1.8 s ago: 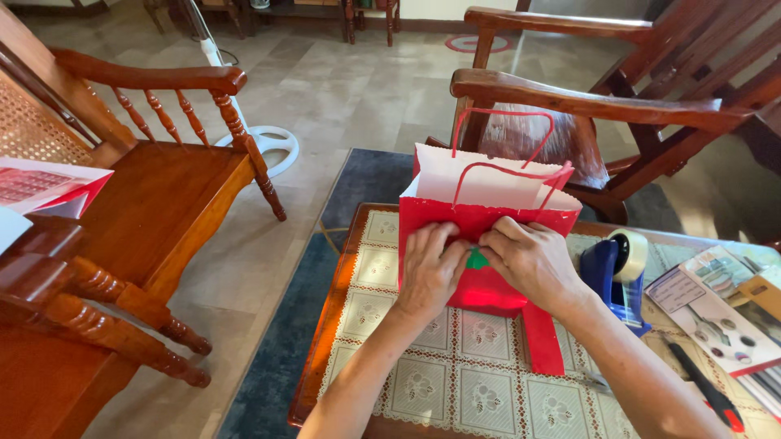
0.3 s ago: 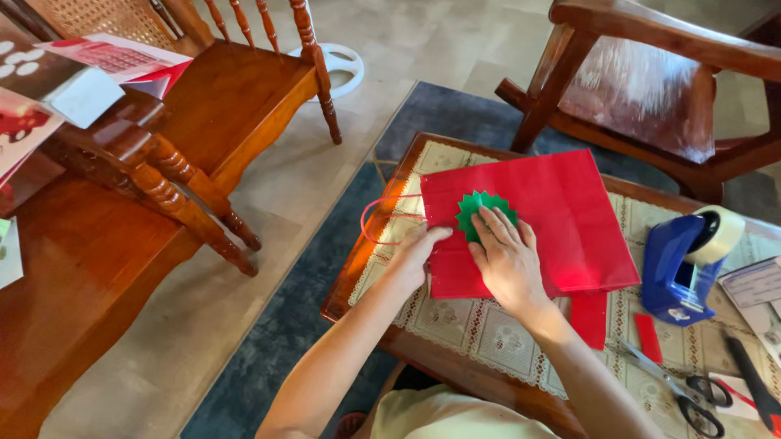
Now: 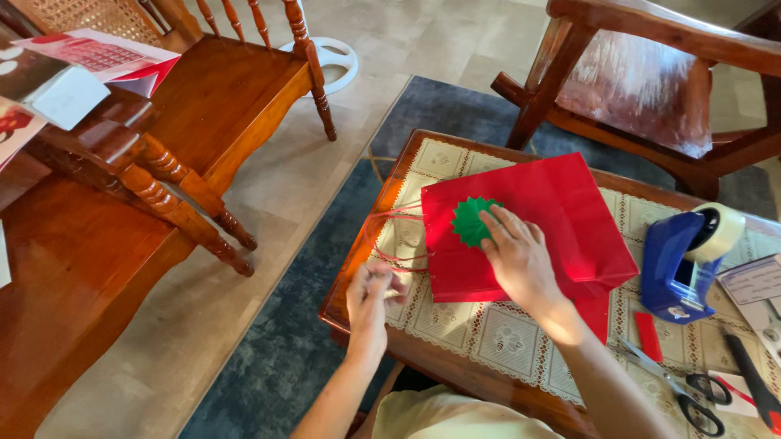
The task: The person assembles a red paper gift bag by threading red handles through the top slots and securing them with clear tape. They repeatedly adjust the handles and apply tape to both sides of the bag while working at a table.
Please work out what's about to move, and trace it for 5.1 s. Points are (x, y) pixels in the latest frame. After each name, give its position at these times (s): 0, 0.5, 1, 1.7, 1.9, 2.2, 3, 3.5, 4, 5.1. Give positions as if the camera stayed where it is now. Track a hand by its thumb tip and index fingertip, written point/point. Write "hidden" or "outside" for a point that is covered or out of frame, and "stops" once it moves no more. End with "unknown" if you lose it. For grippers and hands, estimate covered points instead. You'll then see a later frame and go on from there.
red paper gift bag with green rosette: (525, 228) (550, 220) (558, 238) (551, 237) (559, 234) (545, 246) (568, 253) (514, 234) (524, 222) (538, 193)
left hand: (392, 272)/(395, 266) (439, 277)/(445, 259) (486, 231)/(514, 215) (485, 223)/(502, 184) (500, 234)/(523, 206) (509, 232)/(530, 208) (536, 234)/(552, 219) (452, 226)/(463, 219) (464, 230)/(477, 189) (526, 164)/(520, 158)
right hand: (484, 243)/(484, 213) (454, 279)/(460, 264) (496, 318)/(512, 303) (484, 217)/(486, 168) (483, 214)/(498, 160) (541, 173)/(536, 131) (500, 214)/(501, 166) (561, 238)/(582, 198) (613, 240)/(623, 216) (541, 172)/(556, 159)

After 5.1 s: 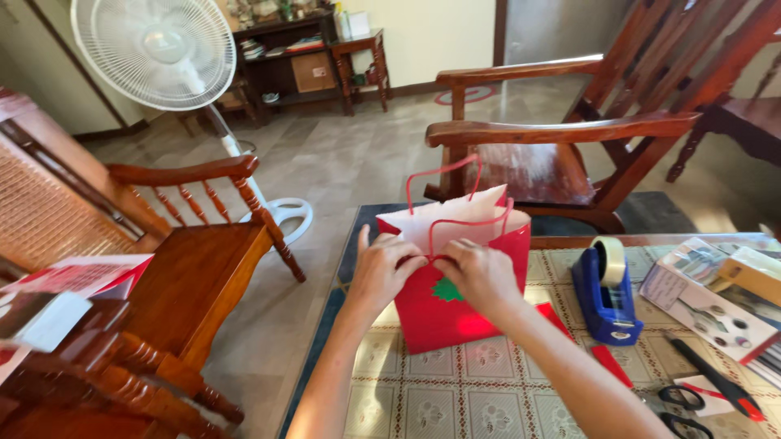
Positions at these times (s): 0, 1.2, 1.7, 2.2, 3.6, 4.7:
left hand: (424, 261)/(418, 258) (410, 265)/(395, 243) (429, 252)/(423, 247) (430, 272)/(421, 265) (440, 410)/(444, 390) outside
right hand: (436, 264)/(443, 250) (512, 242)/(513, 234) (500, 243)/(501, 237) (511, 262)/(513, 245) (497, 389)/(491, 376) (648, 333)/(642, 328)

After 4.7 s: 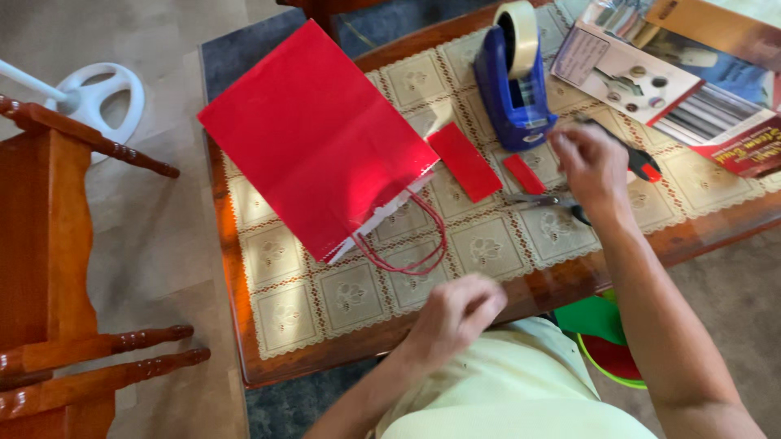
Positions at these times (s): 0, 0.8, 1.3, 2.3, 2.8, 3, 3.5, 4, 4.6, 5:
red paper gift bag with green rosette: (317, 138) (317, 138) (317, 138) (317, 138) (317, 138) (317, 138) (326, 151) (319, 152) (316, 151) (333, 157)
piece of clear tape: hidden (538, 126) (534, 132) (533, 137) (504, 175) (488, 201) (475, 202) (415, 210) hidden hidden
left hand: (490, 298)/(488, 298) (455, 258)/(456, 249) (512, 168)/(514, 156) (528, 131)/(519, 140) (495, 187)/(493, 176) (423, 247)/(415, 232) (357, 272)/(363, 238) (363, 261)/(349, 224) (364, 258)/(339, 229) (323, 276)/(312, 240)
right hand: (555, 142)/(549, 137) (543, 136)/(536, 141) (542, 135)/(538, 140) (537, 140)/(531, 143) (514, 176)/(512, 178) (496, 207)/(497, 205) (484, 200)/(481, 197) (439, 240)/(434, 230) (356, 210)/(355, 204) (350, 229)/(351, 227)

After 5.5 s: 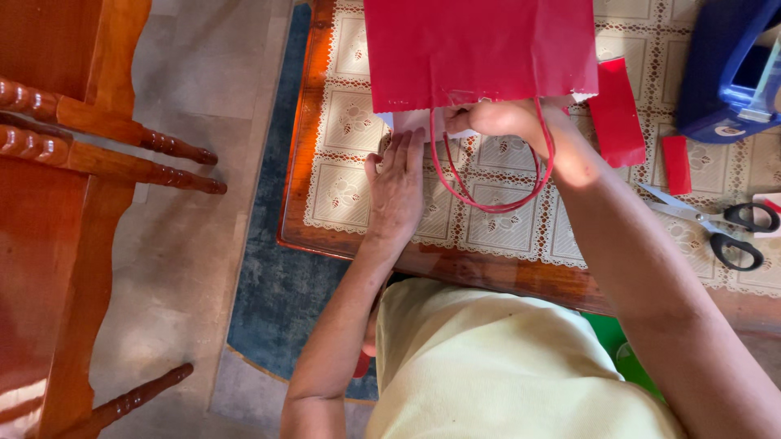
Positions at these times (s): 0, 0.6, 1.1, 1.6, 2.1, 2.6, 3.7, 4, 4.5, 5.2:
red paper gift bag with green rosette: (481, 43) (482, 43) (491, 4) outside (491, 56) (500, 36) (552, 32) (541, 21) (542, 21) (550, 19)
left hand: (411, 175)/(417, 133) (421, 181)/(430, 134) (431, 159)/(430, 129) (486, 147)/(485, 132) outside outside (410, 21)/outside outside outside outside
right hand: (453, 126)/(444, 120) (461, 108)/(449, 108) (487, 148)/(478, 126) (555, 60)/(532, 27) (676, 7)/outside outside outside outside outside outside

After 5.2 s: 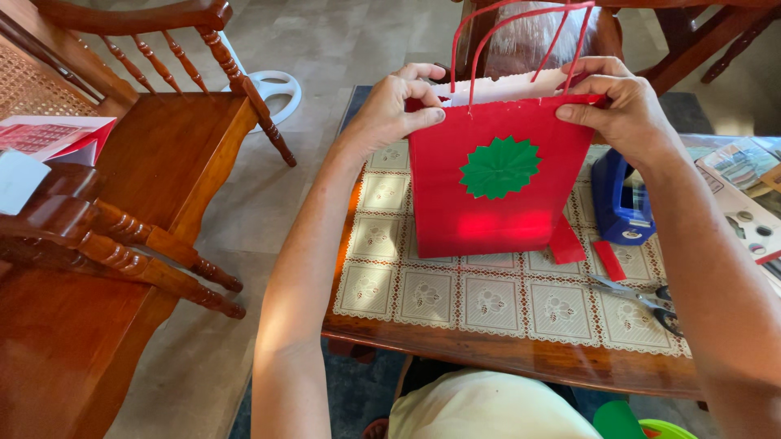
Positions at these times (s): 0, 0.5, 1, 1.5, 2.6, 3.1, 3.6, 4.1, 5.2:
red paper gift bag with green rosette: (498, 171) (492, 167) (485, 165) (469, 133) (447, 157) (447, 157) (447, 157) (447, 157) (452, 180)
piece of clear tape: hidden hidden hidden hidden hidden hidden (656, 204) (665, 227) (640, 233)
left hand: (436, 113)/(435, 116) (463, 118)/(456, 107) (442, 117)/(431, 100) (428, 106)/(423, 100) (474, 309)/(471, 308) (630, 243)/(635, 239) (637, 247)/(653, 238) (633, 247)/(649, 241) (435, 259)/(418, 238)
right hand: (559, 115)/(560, 101) (555, 117)/(556, 102) (557, 116)/(553, 105) (540, 131)/(546, 111) (555, 270)/(548, 261) (692, 200)/(682, 199) (661, 202)/(666, 200) (681, 235)/(692, 222) (646, 243)/(653, 230)

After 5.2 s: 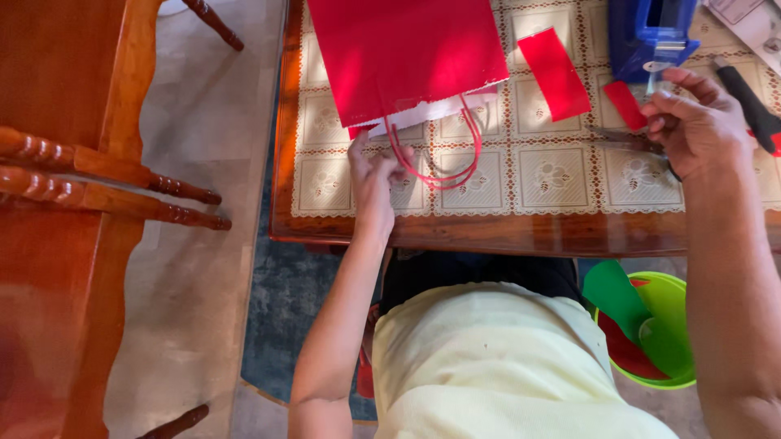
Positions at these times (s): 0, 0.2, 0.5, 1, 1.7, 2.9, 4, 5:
red paper gift bag with green rosette: (405, 46) (415, 51) (416, 51) (435, 65) outside outside (394, 17) (418, 38)
piece of clear tape: (654, 80) (659, 78) (665, 74) (664, 71) (647, 74) (661, 78) (531, 180) (458, 229)
left hand: (391, 157)/(370, 133) (392, 147)/(387, 126) (401, 142)/(398, 116) (409, 46)/(396, 70) (525, 185)/(526, 185) (678, 51)/(661, 66) (409, 149)/(403, 110) unknown
right hand: (660, 95)/(673, 75) (664, 98)/(675, 78) (664, 96)/(677, 82) (661, 96)/(673, 83) (654, 89)/(652, 88) (669, 87)/(665, 97) (530, 175)/(530, 168) (461, 226)/(460, 219)

